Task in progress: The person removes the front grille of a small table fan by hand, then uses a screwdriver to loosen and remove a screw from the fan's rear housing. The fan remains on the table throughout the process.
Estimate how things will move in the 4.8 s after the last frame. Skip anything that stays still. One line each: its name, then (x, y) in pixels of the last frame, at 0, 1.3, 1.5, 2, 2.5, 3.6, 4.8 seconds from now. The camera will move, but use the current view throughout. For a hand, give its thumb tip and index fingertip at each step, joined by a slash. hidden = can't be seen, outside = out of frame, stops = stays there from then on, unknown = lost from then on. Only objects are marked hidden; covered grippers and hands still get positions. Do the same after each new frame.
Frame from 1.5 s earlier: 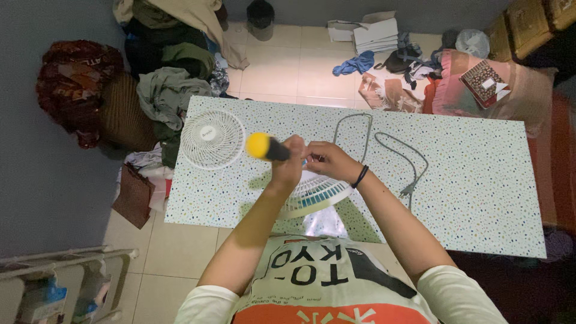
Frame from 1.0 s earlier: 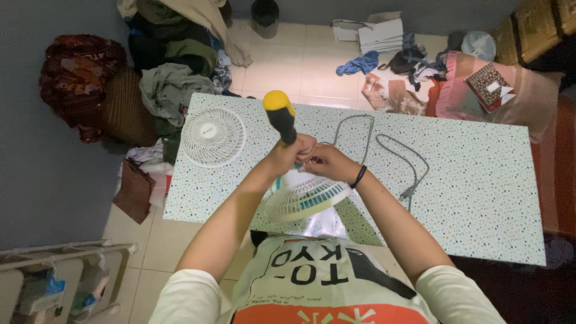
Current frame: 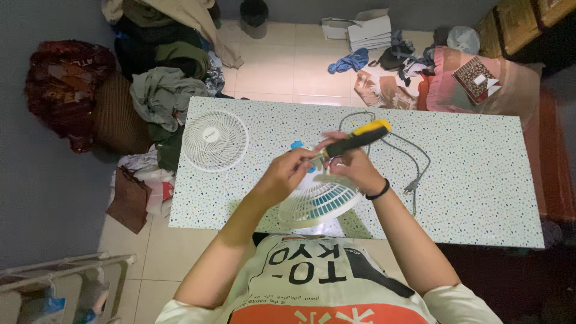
yellow and black screwdriver: (347, 144) (377, 211) (376, 219) (372, 217) (357, 219) (359, 212) (361, 198)
left hand: (308, 165)/(315, 155) (312, 176)/(315, 164) (311, 176)/(320, 158) (313, 172)/(319, 163) stops
right hand: (328, 169)/(326, 139) (349, 189)/(350, 197) (351, 194)/(349, 202) (348, 192)/(347, 202) (336, 195)/(338, 201) (334, 187)/(339, 195) (339, 190)/(347, 198)

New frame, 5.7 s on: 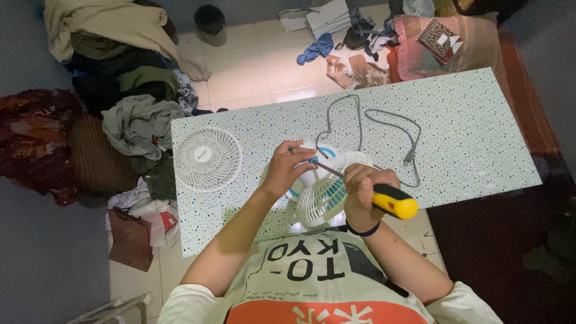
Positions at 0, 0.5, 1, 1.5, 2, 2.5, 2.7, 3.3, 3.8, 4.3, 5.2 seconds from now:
yellow and black screwdriver: (378, 193) (370, 186) (344, 179) (341, 174) (361, 160) (344, 161) (343, 159) (337, 160) (337, 167) (319, 172) (302, 176)
small white and blue table fan: (320, 184) (319, 186) (315, 189) (314, 189) (320, 188) (324, 188) (335, 192) (335, 192) (335, 181) (329, 174) (328, 172)
left hand: (313, 169)/(315, 158) (311, 169)/(316, 159) (310, 172)/(319, 159) (309, 171)/(319, 159) (310, 172)/(315, 159) (312, 172)/(321, 158) (312, 168)/(313, 144) (357, 182)/(359, 143) (353, 188)/(344, 157) (334, 188)/(330, 157) (321, 177)/(290, 170)
right hand: (363, 180)/(369, 184) (347, 180)/(353, 188) (329, 198)/(342, 187) (330, 206)/(338, 162) (345, 168)/(360, 147) (336, 177)/(330, 148) (336, 177)/(326, 146) (347, 170)/(337, 143) (313, 171)/(302, 165) (320, 160)/(311, 153) (316, 160)/(309, 153)

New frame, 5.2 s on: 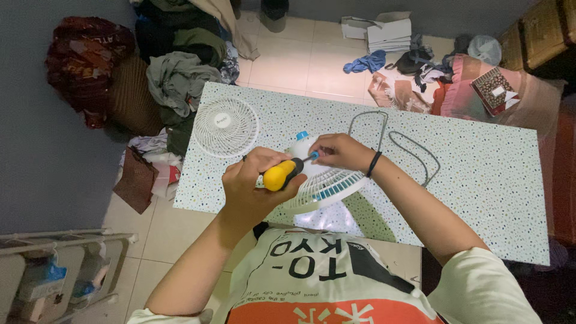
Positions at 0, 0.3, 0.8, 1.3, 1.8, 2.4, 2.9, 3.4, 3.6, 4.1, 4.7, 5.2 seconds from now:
yellow and black screwdriver: (287, 170) (283, 169) (290, 179) (296, 182) (286, 177) (298, 177) (284, 177) (287, 180) (291, 175) (295, 163) (297, 138) (286, 154)
small white and blue table fan: (320, 178) (321, 177) (323, 179) (321, 179) (318, 180) (319, 181) (316, 180) (315, 183) (313, 184) (308, 187) (307, 185) (306, 182)
left hand: (305, 177)/(276, 159) (300, 171)/(268, 159) (303, 193)/(279, 173) (315, 202)/(312, 164) (307, 183)/(298, 165) (317, 190)/(312, 167) (305, 180)/(296, 166) (304, 197)/(303, 172) (292, 192)/(310, 166) (288, 184)/(316, 158) (295, 158)/(308, 138) (288, 172)/(294, 149)

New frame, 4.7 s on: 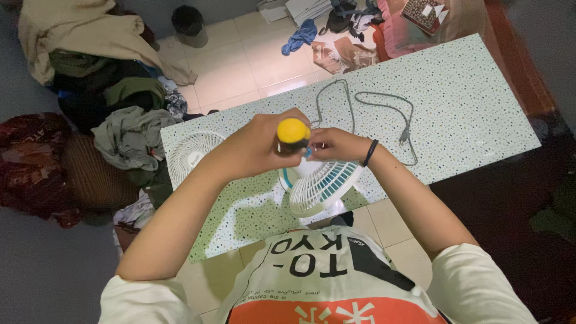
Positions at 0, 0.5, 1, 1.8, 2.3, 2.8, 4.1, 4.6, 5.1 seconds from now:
yellow and black screwdriver: (294, 140) (290, 160) (307, 177) (305, 176) (296, 173) (291, 177) (300, 165) stops
small white and blue table fan: (320, 177) (317, 175) (316, 174) (313, 173) (312, 172) (310, 171) (318, 162) (322, 158) (324, 155)
left hand: (302, 160)/(305, 135) (300, 176)/(295, 152) (301, 189)/(313, 165) (289, 187)/(315, 160) (282, 182)/(305, 157) (305, 181)/(298, 165) (316, 153)/(302, 151) (318, 148)/(304, 152) (314, 144)/(306, 155)
right hand: (309, 161)/(314, 155) (309, 159)/(302, 153) (313, 157)/(302, 150) (309, 153)/(299, 148) (304, 157)/(300, 148) (305, 155)/(299, 149) (308, 148)/(306, 143) (310, 145)/(309, 139) (311, 145)/(310, 137)

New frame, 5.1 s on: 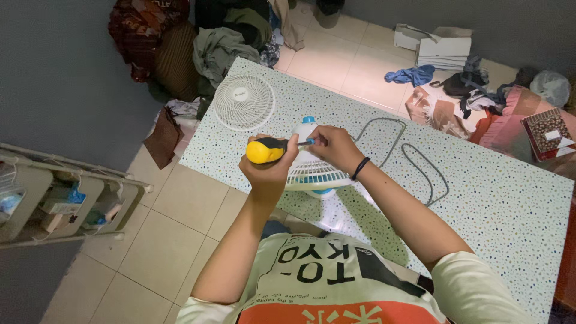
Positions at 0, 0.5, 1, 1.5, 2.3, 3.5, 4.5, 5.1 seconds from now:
yellow and black screwdriver: (273, 148) (278, 142) (281, 152) (285, 160) (277, 157) (275, 163) (280, 162) (287, 149)
small white and blue table fan: (312, 166) (309, 166) (301, 173) (299, 175) (305, 173) (307, 170) stops
left hand: (297, 140)/(283, 142) (301, 142)/(285, 136) (298, 166)/(296, 142) (280, 170)/(294, 150) (298, 156)/(296, 144) (300, 156)/(287, 152) (303, 164)/(284, 148) (298, 165)/(299, 135)
right hand: (309, 149)/(313, 144) (306, 150)/(311, 145) (303, 156)/(306, 151) (300, 156)/(304, 152) (307, 157)/(310, 151) (308, 154)/(310, 149) (307, 155)/(310, 148) (306, 155)/(312, 152)

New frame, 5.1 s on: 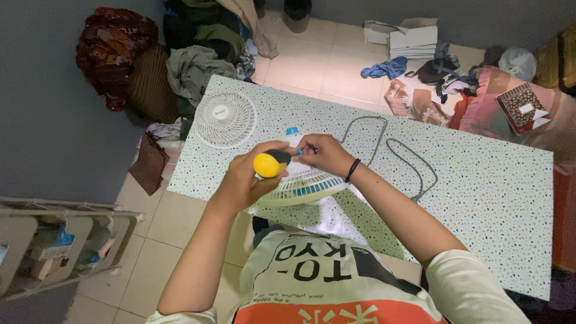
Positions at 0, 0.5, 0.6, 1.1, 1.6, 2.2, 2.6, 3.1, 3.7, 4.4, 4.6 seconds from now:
yellow and black screwdriver: (276, 160) (272, 167) (277, 167) (270, 167) (267, 154) (279, 164) (280, 145) (268, 151) (264, 147) (254, 141) (256, 139)
left hand: (289, 175)/(286, 145) (294, 178)/(279, 151) (292, 180)/(287, 143) (292, 170)/(271, 156) (282, 170)/(281, 143) (296, 170)/(286, 154) (283, 160)/(289, 142) (288, 164)/(282, 139) (282, 157)/(279, 134) (277, 151)/(274, 137) (276, 150)/(274, 137)

